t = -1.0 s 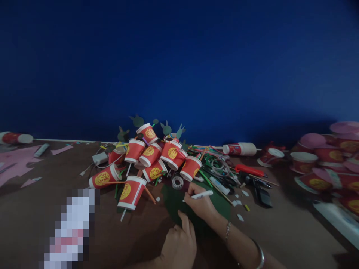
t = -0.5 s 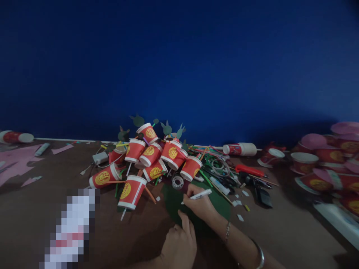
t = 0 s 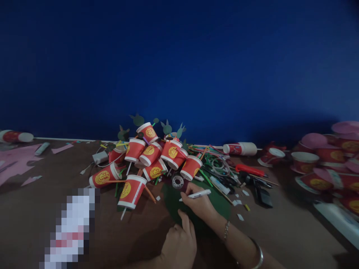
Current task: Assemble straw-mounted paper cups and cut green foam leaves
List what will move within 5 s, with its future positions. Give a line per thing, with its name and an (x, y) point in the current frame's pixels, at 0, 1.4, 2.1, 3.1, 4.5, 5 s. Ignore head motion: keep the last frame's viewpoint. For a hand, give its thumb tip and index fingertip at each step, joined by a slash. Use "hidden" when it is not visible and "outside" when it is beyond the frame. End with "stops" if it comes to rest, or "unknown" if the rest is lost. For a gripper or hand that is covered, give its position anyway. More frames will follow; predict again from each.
white marker pen: (196, 195) (201, 193) (203, 192) (206, 188) (196, 193) (196, 193)
right hand: (183, 193)/(188, 198) (187, 190)/(192, 196) (191, 192)/(196, 196) (189, 183)/(195, 192) (182, 190)/(188, 195) (183, 191)/(189, 196)

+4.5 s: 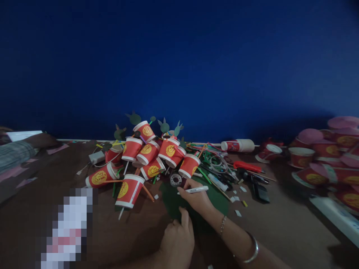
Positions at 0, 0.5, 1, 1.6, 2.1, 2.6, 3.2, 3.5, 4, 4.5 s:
white marker pen: (194, 191) (194, 191) (198, 187) (199, 191) (198, 192) (198, 192) (198, 192) (202, 187) (199, 190) (198, 190)
right hand: (180, 188)/(186, 193) (181, 189)/(187, 194) (183, 187)/(189, 192) (185, 191)/(191, 196) (186, 192)/(192, 197) (185, 192)/(191, 196) (185, 192)/(191, 197) (186, 186)/(192, 192) (185, 192)/(192, 196) (186, 193)/(192, 197)

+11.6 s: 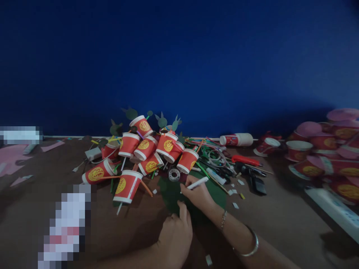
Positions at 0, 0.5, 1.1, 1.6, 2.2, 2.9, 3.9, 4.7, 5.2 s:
white marker pen: (195, 185) (195, 185) (195, 185) (195, 185) (195, 185) (198, 176) (196, 180) stops
right hand: (182, 185)/(188, 190) (182, 186)/(189, 191) (184, 186)/(189, 190) (183, 187)/(189, 191) (183, 187)/(189, 191) (185, 178)/(189, 183) (183, 183)/(189, 187) stops

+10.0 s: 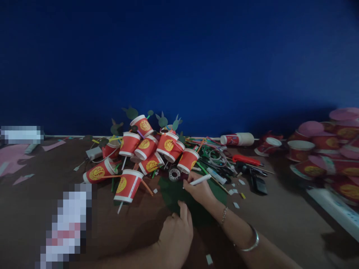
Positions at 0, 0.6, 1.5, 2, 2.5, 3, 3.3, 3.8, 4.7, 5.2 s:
right hand: (185, 181)/(191, 186) (185, 183)/(192, 187) (183, 179)/(190, 183) (185, 179)/(191, 184) (186, 179)/(192, 184) (188, 179)/(193, 183) (185, 179)/(190, 184) (187, 173)/(192, 182) (180, 182)/(186, 186) (181, 184)/(187, 188)

